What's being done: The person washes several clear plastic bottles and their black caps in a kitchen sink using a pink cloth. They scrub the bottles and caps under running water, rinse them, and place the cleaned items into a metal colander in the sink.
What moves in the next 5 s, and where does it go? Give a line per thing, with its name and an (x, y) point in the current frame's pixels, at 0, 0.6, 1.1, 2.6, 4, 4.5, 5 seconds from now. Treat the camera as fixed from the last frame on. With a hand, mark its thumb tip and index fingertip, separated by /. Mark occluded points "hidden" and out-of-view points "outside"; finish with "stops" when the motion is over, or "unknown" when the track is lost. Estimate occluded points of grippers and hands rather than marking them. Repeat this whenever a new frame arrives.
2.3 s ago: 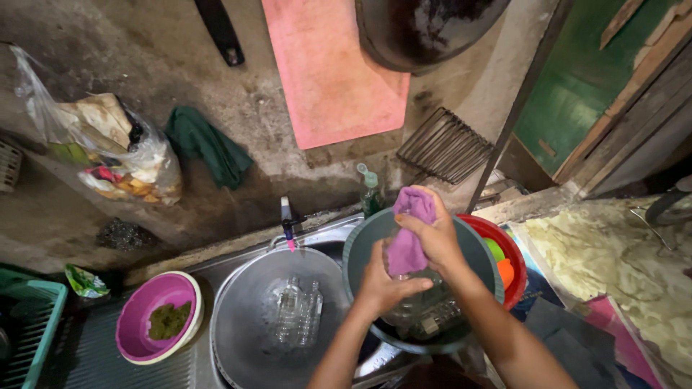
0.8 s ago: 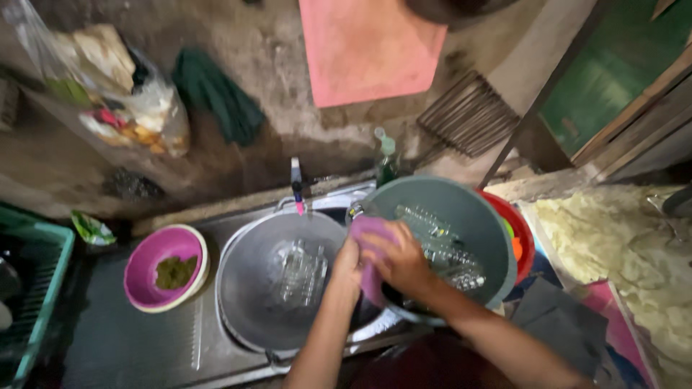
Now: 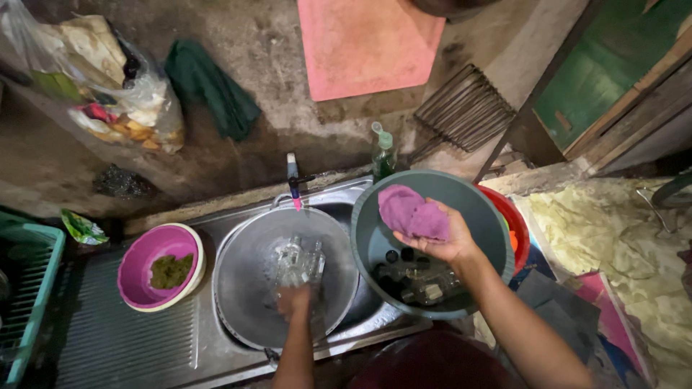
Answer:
pink cloth: (413, 214) (424, 220) (441, 220) (404, 222) (433, 203) (436, 211) (418, 253)
clear plastic bottle: (306, 294) (283, 293) stops
clear plastic bottle: hidden hidden (424, 274) (386, 215) (438, 268) (447, 273) (387, 225)
left hand: (306, 282)/(282, 287) (430, 259)/(423, 227) (417, 295)/(409, 270) (373, 196)/(384, 193) (426, 246)/(452, 230) (442, 259)/(455, 248) (379, 206)/(366, 206)
right hand: (430, 200)/(409, 202) (444, 207)/(424, 204) (459, 212)/(438, 208) (392, 241)/(388, 225) (432, 192)/(426, 169) (438, 190)/(427, 181) (407, 274)/(406, 237)

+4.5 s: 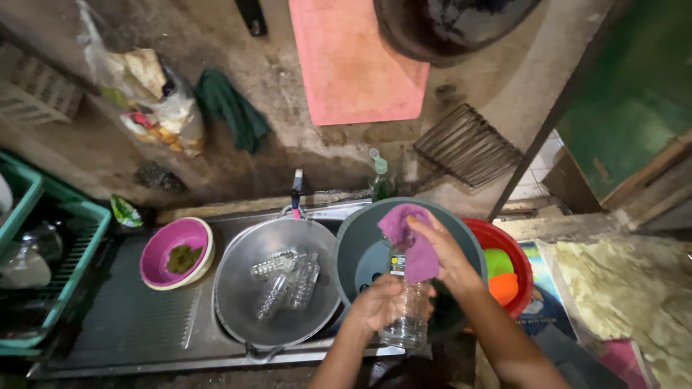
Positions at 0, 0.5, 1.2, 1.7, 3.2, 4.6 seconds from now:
pink cloth: (412, 240) (381, 274) (377, 254) (389, 214) (359, 255) (449, 275)
clear plastic bottle: (404, 298) (366, 246) (373, 240) (370, 243) (354, 253) (306, 283)
left hand: (397, 282)/(421, 277) (358, 227)/(352, 226) (361, 233)/(368, 226) (391, 263)/(363, 222) (349, 242)/(366, 251) (404, 310)/(415, 292)
right hand: (414, 219)/(409, 211) (367, 292)/(372, 257) (364, 239)/(371, 211) (386, 195)/(397, 176) (361, 231)/(366, 223) (462, 258)/(465, 254)

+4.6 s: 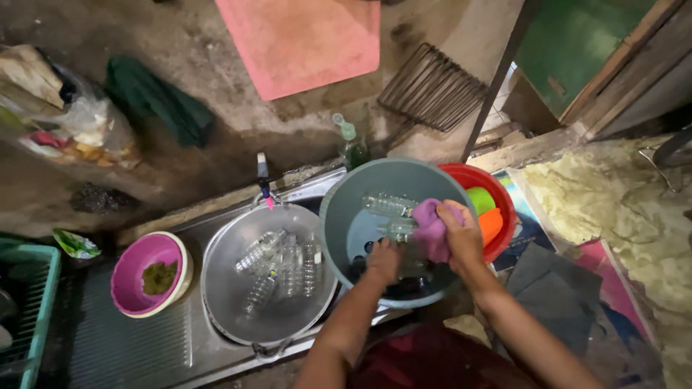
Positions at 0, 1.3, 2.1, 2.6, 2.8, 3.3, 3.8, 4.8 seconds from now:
pink cloth: (432, 228) (385, 171) (381, 201) (408, 162) (411, 168) (408, 165) (400, 227) (403, 182)
clear plastic bottle: (400, 233) (384, 212) (370, 199) (416, 214) (430, 243) (422, 230) (385, 219) (405, 233)
left hand: (393, 270)/(400, 249) (353, 204)/(349, 183) (356, 199)/(338, 178) (432, 221)/(386, 185) (436, 245)/(409, 195) (425, 220)/(381, 187) (365, 208)/(364, 190) (386, 208)/(387, 197)
right hand: (442, 208)/(444, 203) (372, 185)/(365, 164) (375, 220)/(362, 185) (393, 149)/(392, 115) (398, 156)/(390, 125) (407, 136)/(395, 132) (376, 215)/(365, 192) (383, 160)/(379, 140)

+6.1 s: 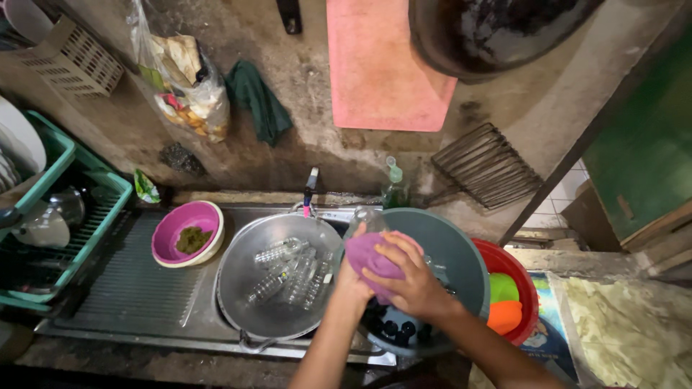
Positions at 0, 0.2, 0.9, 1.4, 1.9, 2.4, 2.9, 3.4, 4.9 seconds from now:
pink cloth: (374, 263) (384, 264) (378, 254) (381, 251) (441, 261) (469, 278) (427, 241) (415, 229) (381, 257)
clear plastic bottle: (368, 240) (370, 241) (338, 253) (295, 266) (275, 284) stops
clear plastic bottle: hidden hidden hidden hidden hidden (428, 294) (421, 253) (405, 253) (383, 231)
left hand: (359, 227)/(383, 233) (359, 228)/(381, 236) (328, 243)/(349, 255) (307, 266)/(302, 263) (433, 286)/(427, 273) (416, 272)/(406, 290) (409, 239)/(409, 229) (403, 235)/(389, 217) (378, 231)/(383, 219)
right hand: (382, 288)/(368, 271) (383, 276)/(376, 253) (379, 230)/(387, 217) (387, 230)/(386, 226) (457, 242)/(453, 237) (486, 260)/(475, 256) (420, 244)/(423, 219) (404, 247)/(411, 216) (374, 277)/(370, 248)

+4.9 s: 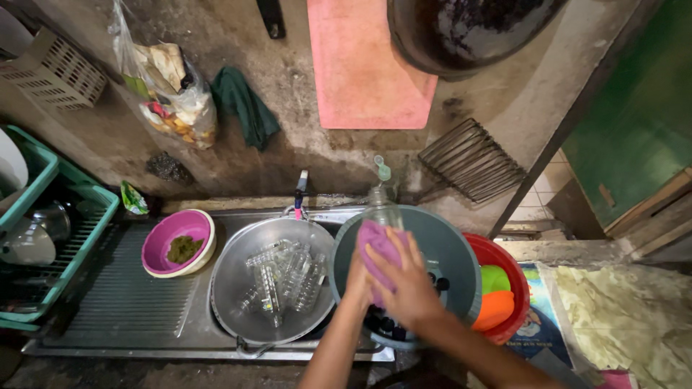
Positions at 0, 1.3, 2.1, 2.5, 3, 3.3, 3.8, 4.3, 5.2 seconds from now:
pink cloth: (379, 257) (431, 240) (396, 258) (379, 262) (345, 293) (327, 303) (402, 269) (453, 290) (390, 237)
clear plastic bottle: (379, 232) (412, 279) (377, 236) (365, 243) (313, 281) (292, 287) hidden hidden hidden
clear plastic bottle: (399, 259) (399, 259) (399, 259) (399, 259) (399, 259) (399, 259) (400, 262) (400, 264) (398, 279)
left hand: (375, 232)/(379, 220) (436, 285)/(403, 232) (364, 222)/(387, 230) (355, 230)/(375, 238) (308, 269)/(318, 273) (281, 280)/(273, 283) (375, 248)/(375, 242) (400, 269)/(403, 253) (384, 248)/(388, 246)
right hand: (374, 278)/(369, 248) (427, 202)/(423, 199) (380, 273)/(381, 244) (380, 276)/(371, 252) (331, 272)/(327, 266) (313, 281)/(311, 278) (403, 246)/(402, 242) (458, 264)/(452, 259) (388, 235)/(389, 223)

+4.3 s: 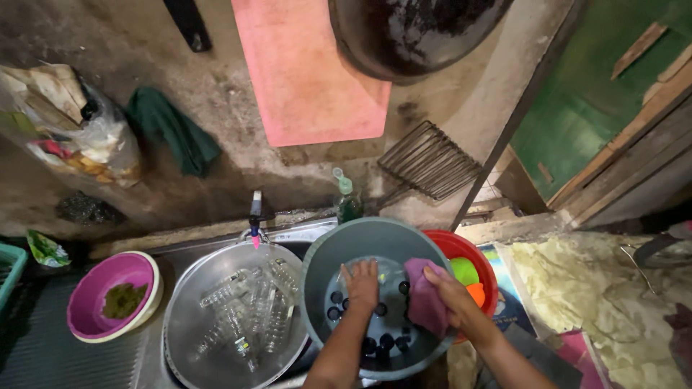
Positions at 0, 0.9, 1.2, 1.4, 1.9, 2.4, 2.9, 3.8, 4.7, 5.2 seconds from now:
pink cloth: (427, 295) (358, 258) (366, 276) (371, 268) (401, 257) (410, 258) (386, 280) (359, 304) (374, 279) (340, 328)
clear plastic bottle: (370, 274) (372, 300) (342, 268) (364, 280) (381, 306) (395, 318) (366, 284) (344, 285) (364, 312) (308, 292)
left hand: (370, 279)/(371, 261) (353, 268)/(355, 262) (333, 252)/(318, 242) (348, 263)/(338, 247) (371, 279)/(381, 276) (396, 307)/(390, 271) (345, 257)/(352, 252) (326, 258)/(356, 255) (340, 277)/(345, 262) (294, 277)/(285, 273)
right hand: (428, 268)/(420, 262) (356, 257)/(355, 243) (364, 283)/(367, 259) (353, 268)/(358, 232) (376, 234)/(374, 217) (389, 231)/(384, 220) (362, 258)/(360, 235) (347, 293)/(338, 269) (355, 244)/(355, 225) (341, 335)/(328, 318)

